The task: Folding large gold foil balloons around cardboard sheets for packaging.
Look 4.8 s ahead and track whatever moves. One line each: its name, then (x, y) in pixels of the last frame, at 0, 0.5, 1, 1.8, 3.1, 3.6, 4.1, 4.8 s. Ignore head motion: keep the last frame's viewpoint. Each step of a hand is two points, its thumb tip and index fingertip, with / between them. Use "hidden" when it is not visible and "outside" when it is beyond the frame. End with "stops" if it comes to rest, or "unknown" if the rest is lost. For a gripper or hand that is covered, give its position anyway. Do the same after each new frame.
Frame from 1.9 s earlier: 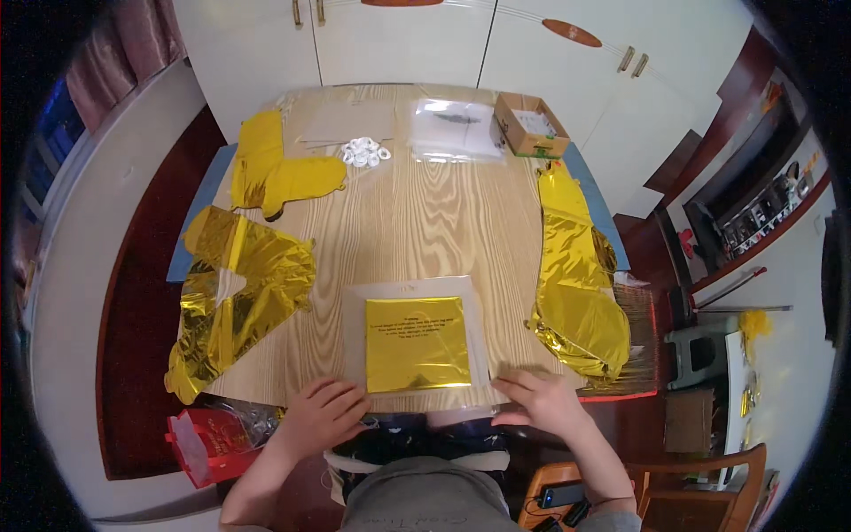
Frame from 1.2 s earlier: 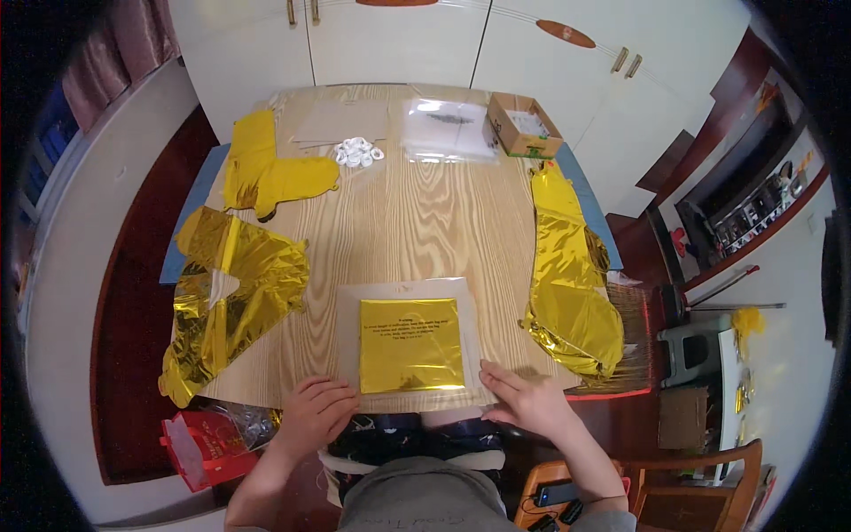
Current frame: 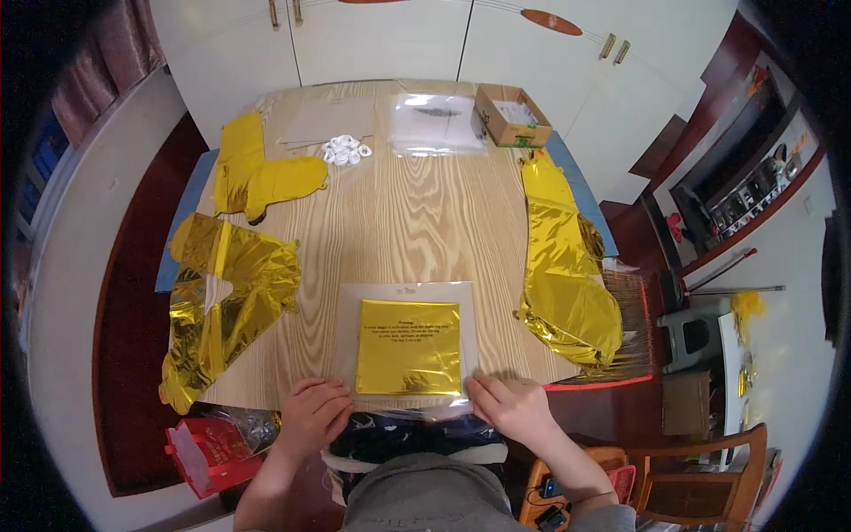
gold balloon package in clear bag: (408, 346) (408, 346) (406, 344) (406, 345) (407, 342) (410, 334) stops
left hand: (347, 407)/(348, 400) (350, 405)/(347, 400) (347, 394)/(343, 392) (350, 388)/(341, 394) (341, 385)/(333, 375) (413, 378)/(408, 330) (423, 382)/(420, 332) (377, 326)/(348, 285)
right hand: (475, 400)/(476, 384) (476, 414)/(487, 394) (471, 389)/(483, 389) (469, 381)/(480, 386) (473, 382)/(483, 375) (466, 351)/(476, 318) (462, 327)/(478, 306) (436, 328)/(458, 286)

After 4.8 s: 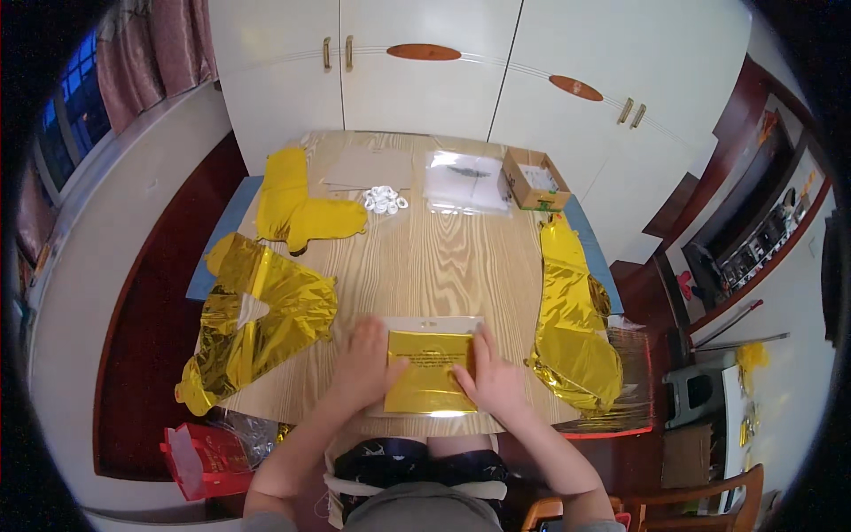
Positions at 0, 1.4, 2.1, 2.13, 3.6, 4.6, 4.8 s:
gold balloon package in clear bag: (431, 366) (441, 376) (430, 367) (436, 362) (523, 473) (624, 420) (623, 425)
left hand: (401, 362)/(378, 322) (371, 352)/(375, 323) (376, 361)/(371, 330) (377, 361)/(372, 328) (480, 472)/(490, 465) outside outside
right hand: (455, 368)/(478, 333) (514, 360)/(509, 350) (492, 373)/(487, 364) (495, 371)/(489, 363) (541, 487)/(548, 463) (665, 422)/(660, 414) (664, 425)/(660, 417)

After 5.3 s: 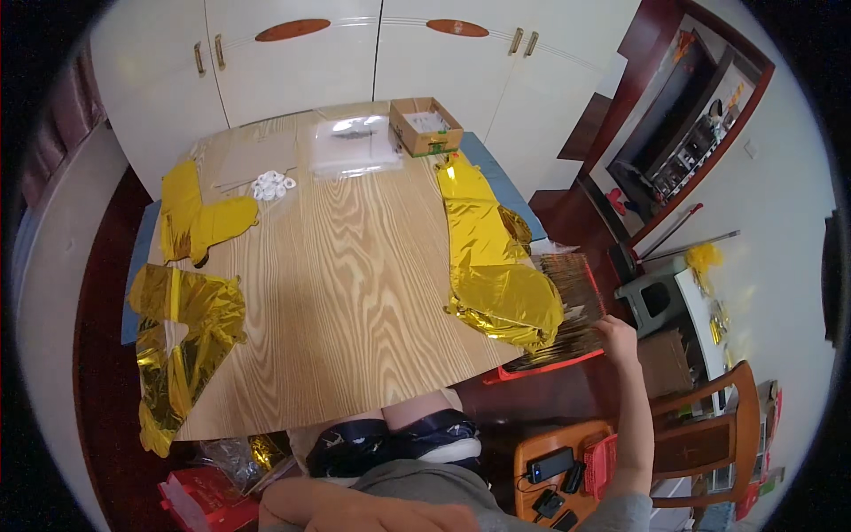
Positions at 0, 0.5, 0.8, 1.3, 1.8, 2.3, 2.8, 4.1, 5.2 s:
left hand: outside outside outside outside (310, 469)/(287, 443) (274, 489)/(283, 488) (227, 487)/(230, 496) (149, 469)/(140, 462) (168, 344)/(166, 345)
right hand: (600, 331)/(597, 327) (577, 335)/(574, 334) (533, 371)/(544, 370) (371, 467)/(376, 464) (355, 409)/(328, 431) (296, 471)/(284, 463) (358, 415)/(348, 400) (244, 362)/(235, 324) (224, 349)/(222, 314)

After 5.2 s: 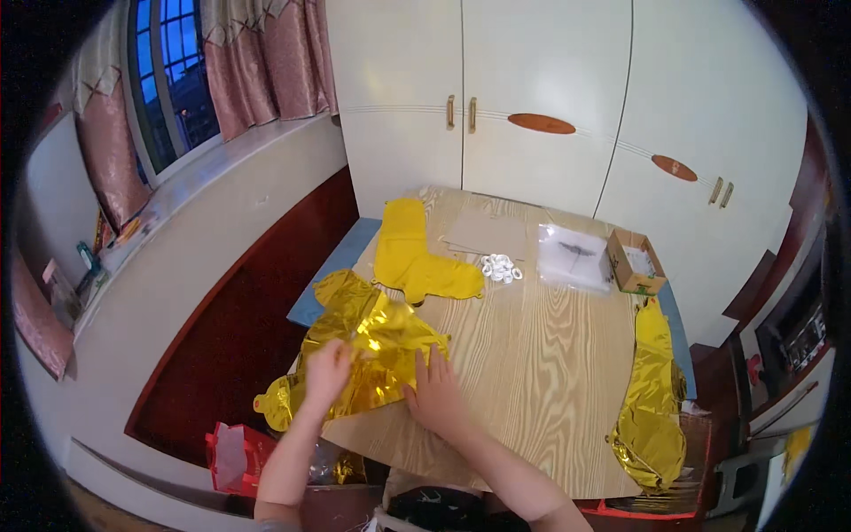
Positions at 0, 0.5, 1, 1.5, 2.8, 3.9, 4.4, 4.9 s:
gold foil letter A balloon: (368, 348) (308, 324) (271, 303) (212, 257) (433, 369) (538, 417) (548, 411) (537, 393)
left hand: (349, 350)/(345, 348) (230, 269)/(222, 273) (190, 248)/(183, 249) (160, 227)/(153, 228) (422, 284)/(421, 292) (529, 386)/(539, 361) (566, 321)/(566, 310) (510, 307)/(516, 293)
right hand: (404, 384)/(418, 355) (402, 388)/(418, 358) (402, 387)/(419, 359) (403, 388)/(419, 358) (552, 416)/(581, 369) (554, 508)/(568, 473) (553, 509)/(568, 472) (545, 497)/(563, 459)

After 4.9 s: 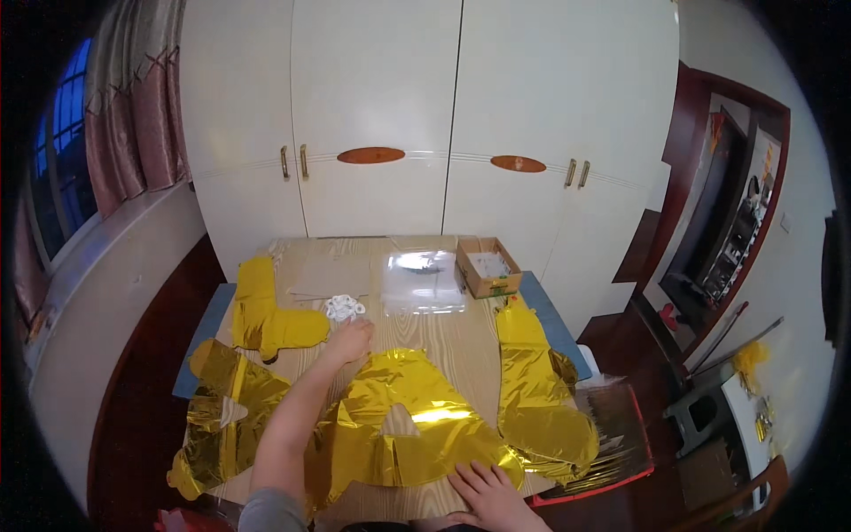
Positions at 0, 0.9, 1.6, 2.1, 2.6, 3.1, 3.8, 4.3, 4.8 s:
gold foil letter A balloon: (406, 419) (414, 430) (391, 404) stops
large gold foil letter balloon: (540, 392) (541, 392) (548, 401) (544, 400) (539, 373) (573, 360) (614, 314) (533, 423) (493, 428)
left hand: (367, 342)/(370, 327) (394, 438)/(405, 401) (531, 402)/(530, 372) (529, 413)/(531, 366) (522, 409)/(530, 366) (531, 412)/(533, 364) unknown
right hand: (449, 513)/(453, 474) (518, 426)/(523, 405) (575, 371)/(567, 373) (604, 365)/(604, 348) (561, 433)/(565, 417) (625, 358)/(629, 363) (664, 312)/(661, 311) (555, 469)/(549, 445) (523, 508)/(511, 488)

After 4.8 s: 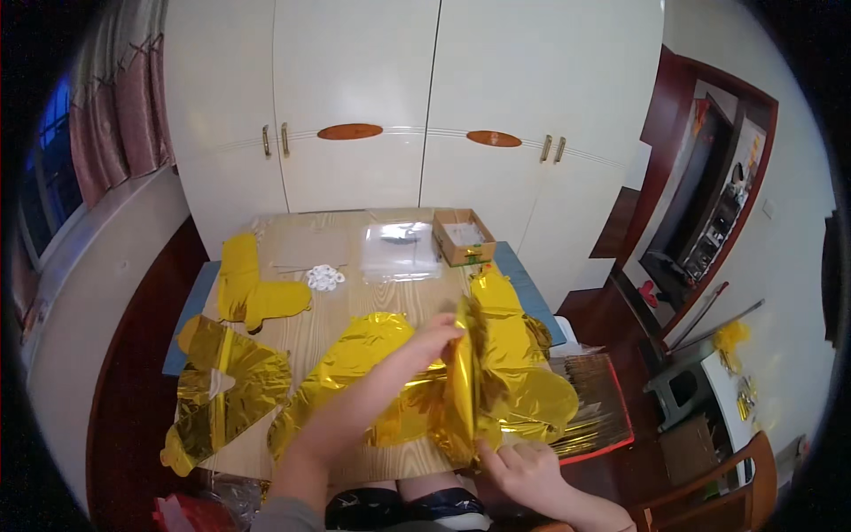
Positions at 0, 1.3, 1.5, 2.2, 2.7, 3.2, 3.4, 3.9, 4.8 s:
large gold foil letter balloon: (465, 386) (398, 402) (395, 406) (388, 388) (387, 391) (388, 389) (389, 388) (390, 381) (390, 381)
left hand: (465, 331)/(468, 322) (361, 398)/(345, 370) (373, 386)/(360, 350) (375, 375)/(362, 341) (375, 379)/(360, 342) (378, 383)/(363, 343) (378, 380)/(363, 340) (255, 312)/(254, 310) (269, 323)/(264, 314)
right hand: (498, 464)/(484, 443) (411, 473)/(418, 454) (412, 378)/(407, 364) (402, 330)/(398, 317) (395, 344)/(398, 314) (397, 344)/(396, 321) (396, 344)/(396, 321) (339, 329)/(333, 311) (301, 314)/(295, 308)

